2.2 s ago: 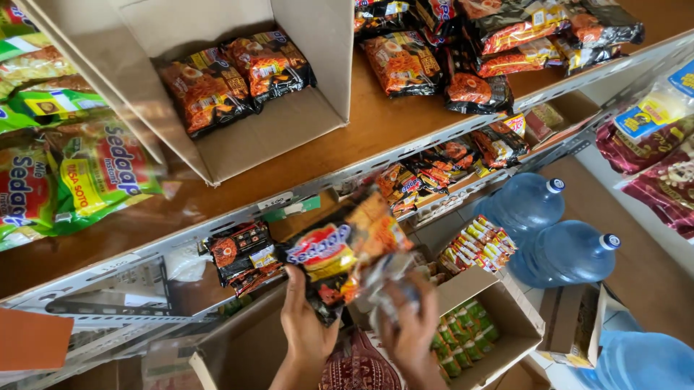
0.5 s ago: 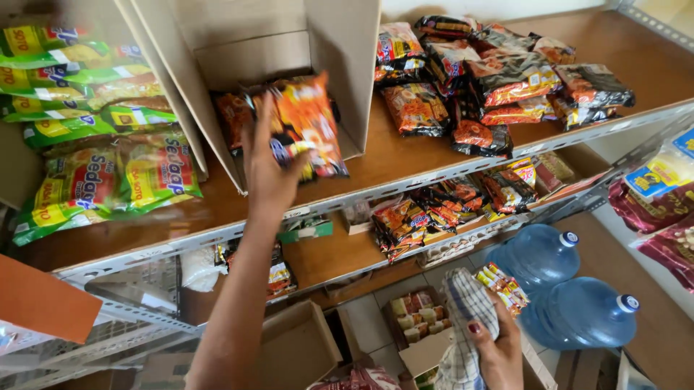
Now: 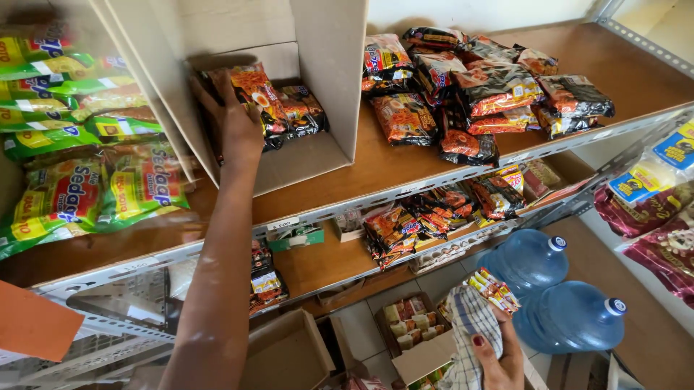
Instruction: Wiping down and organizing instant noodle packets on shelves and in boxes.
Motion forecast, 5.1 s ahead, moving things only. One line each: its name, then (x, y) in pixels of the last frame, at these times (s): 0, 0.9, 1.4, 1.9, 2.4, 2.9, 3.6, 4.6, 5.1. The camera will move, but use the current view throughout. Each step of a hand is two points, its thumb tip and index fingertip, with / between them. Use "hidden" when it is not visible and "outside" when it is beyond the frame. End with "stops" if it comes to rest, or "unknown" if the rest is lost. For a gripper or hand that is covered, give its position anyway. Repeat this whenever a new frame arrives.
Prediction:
checkered cloth: (468, 336) (460, 348) (440, 337) (507, 343) (507, 322) (472, 327) (533, 370) hidden (436, 280)
black and orange noodle packet: (249, 100) (222, 103) (236, 104) stops
black and orange noodle packet: (404, 118) (404, 118) (404, 118) (404, 118) (396, 128) (461, 221) (486, 301) (411, 289) (372, 283)
left hand: (255, 108)/(223, 68) (258, 110)/(249, 76) (395, 176)/(414, 166) (416, 155)/(416, 110) (385, 150)/(399, 121) (460, 263)/(489, 233) (501, 266)/(497, 238) (368, 263)/(373, 238) (340, 268)/(356, 252)
right hand: (476, 336)/(485, 305) (470, 340)/(473, 317) (446, 343)/(446, 320) (507, 347)/(505, 323) (508, 330)/(504, 306) (496, 284)/(486, 267) (539, 338)/(542, 311) unknown

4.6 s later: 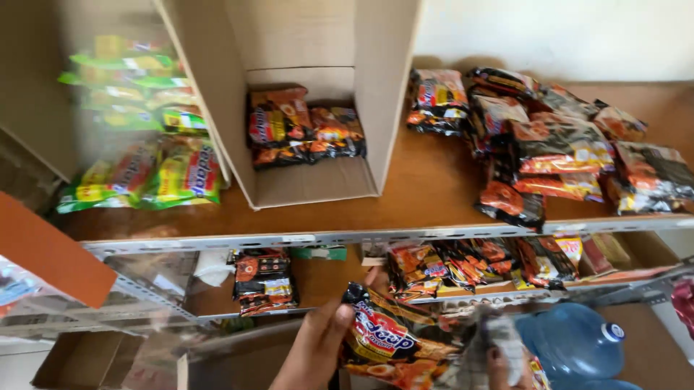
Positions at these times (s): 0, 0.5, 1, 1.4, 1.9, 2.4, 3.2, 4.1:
checkered cloth: hidden (430, 339) (368, 292) (382, 350) (380, 323) (381, 299) (382, 311) (404, 322)
black and orange noodle packet: (399, 341) (366, 320) (345, 317) (345, 296) (354, 296) (342, 310) (322, 284) (356, 322)
left hand: (354, 305)/(369, 278) (330, 299)/(354, 286) (316, 299)/(345, 278) (272, 296)/(306, 262) (294, 310)/(326, 289) (283, 320)/(317, 293) (257, 279)/(280, 247) (302, 299)/(341, 285)

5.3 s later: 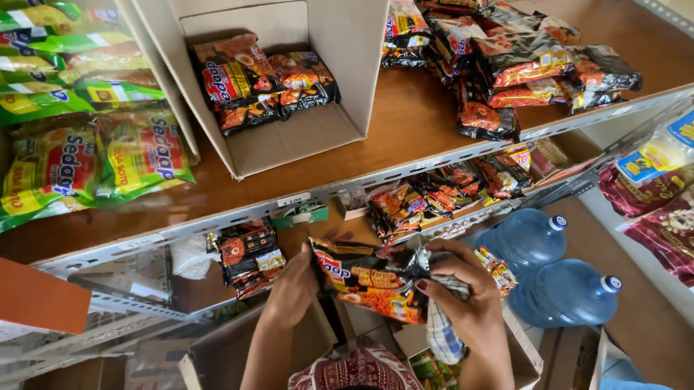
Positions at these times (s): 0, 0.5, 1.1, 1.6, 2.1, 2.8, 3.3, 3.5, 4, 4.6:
checkered cloth: (445, 309) (444, 253) (413, 308) (381, 308) (381, 304) (359, 338) (409, 269) (359, 312) (403, 267) (352, 292)
black and orange noodle packet: (369, 280) (410, 257) (388, 266) (384, 265) (365, 272) (306, 270) (359, 298) (357, 275) (362, 302) (327, 264)
left hand: (303, 246)/(334, 236) (351, 255)/(373, 260) (359, 244)/(402, 259) (345, 249)/(393, 265) (324, 255)/(369, 263) (266, 278)/(303, 259) (312, 295)/(354, 284) (309, 282)/(352, 275) (335, 269)/(370, 266) (294, 262)/(330, 245)
right hand: (423, 286)/(431, 275) (431, 269)/(435, 261) (395, 320)/(394, 315) (378, 328)/(369, 304) (374, 318)/(364, 302) (352, 358)/(353, 344) (390, 289)/(389, 273) (363, 332)/(356, 317) (393, 285)/(392, 264) (338, 316)/(350, 273)

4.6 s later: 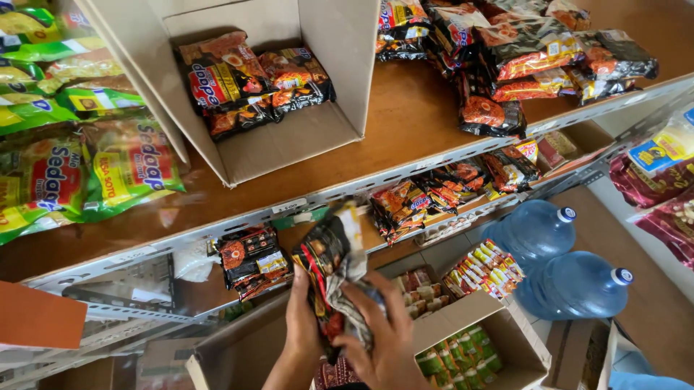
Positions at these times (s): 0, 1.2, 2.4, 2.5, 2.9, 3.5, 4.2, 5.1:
checkered cloth: (356, 303) (383, 287) (390, 267) (357, 293) (353, 306) (390, 352) (465, 272) (365, 305)
black and orange noodle packet: (331, 271) (366, 251) (355, 261) (340, 238) (334, 236) (351, 247) (387, 281) (356, 226)
left hand: (297, 268)/(333, 251) (356, 284)/(345, 244) (340, 278)/(334, 246) (318, 268)/(318, 242) (309, 273)/(310, 246) (328, 282)/(330, 256) (357, 302)/(367, 267) (336, 270)/(345, 253)
right hand: (341, 329)/(353, 284) (398, 302)/(391, 276) (384, 284)/(379, 263) (362, 310)/(350, 293) (358, 316)/(347, 301) (410, 296)/(410, 278) (451, 256)/(460, 239) (361, 312)/(356, 300)

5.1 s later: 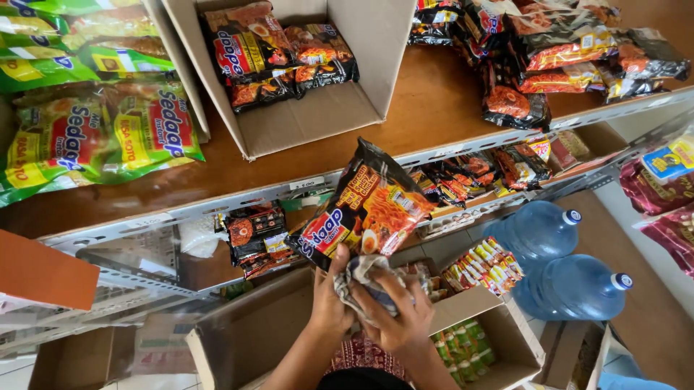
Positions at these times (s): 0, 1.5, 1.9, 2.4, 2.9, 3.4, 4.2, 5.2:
checkered cloth: (371, 286) (407, 255) (382, 280) (423, 277) (478, 322) (473, 299) (386, 295) hidden
black and orange noodle packet: (363, 208) (376, 228) (372, 221) (390, 234) (406, 280) (423, 255) (385, 245) (332, 9)
left hand: (341, 251)/(350, 234) (346, 246)/(373, 255) (339, 246)/(374, 240) (359, 264)/(378, 266) (353, 270)/(377, 275) (358, 249)/(365, 227) (345, 263)/(380, 266) (372, 47)/outside
right hand: (366, 292)/(362, 280) (408, 281)/(395, 256) (383, 297)/(373, 276) (424, 293)/(434, 277) (478, 274)/(475, 252) (451, 283)/(462, 271) (383, 307)/(388, 289) unknown

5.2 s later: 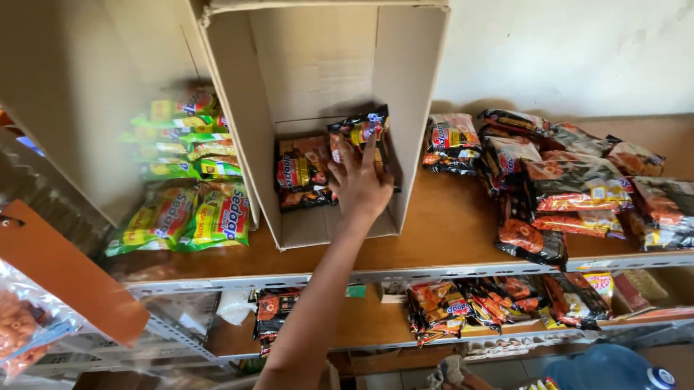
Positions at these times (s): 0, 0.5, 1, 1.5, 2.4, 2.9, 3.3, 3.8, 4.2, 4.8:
checkered cloth: hidden hidden (447, 385) (439, 377) outside (584, 319) (575, 276) (560, 282) (572, 310) (504, 333)
black and orange noodle packet: (575, 182) (575, 182) (575, 182) (575, 182) (578, 186) (509, 249) (470, 266) (439, 282) (430, 302) (446, 365)
black and orange noodle packet: (575, 222) (575, 222) (575, 222) (575, 222) (575, 222) (580, 229) (567, 209) (543, 205) stops
left hand: (391, 173)/(371, 130) (377, 159)/(359, 129) (366, 159)/(338, 135) (399, 193)/(387, 169) (571, 228)/(596, 153) (505, 289)/(521, 236) (471, 309)/(492, 268) (435, 320)/(428, 272) (388, 294)/(418, 290) (427, 378)/(450, 334)

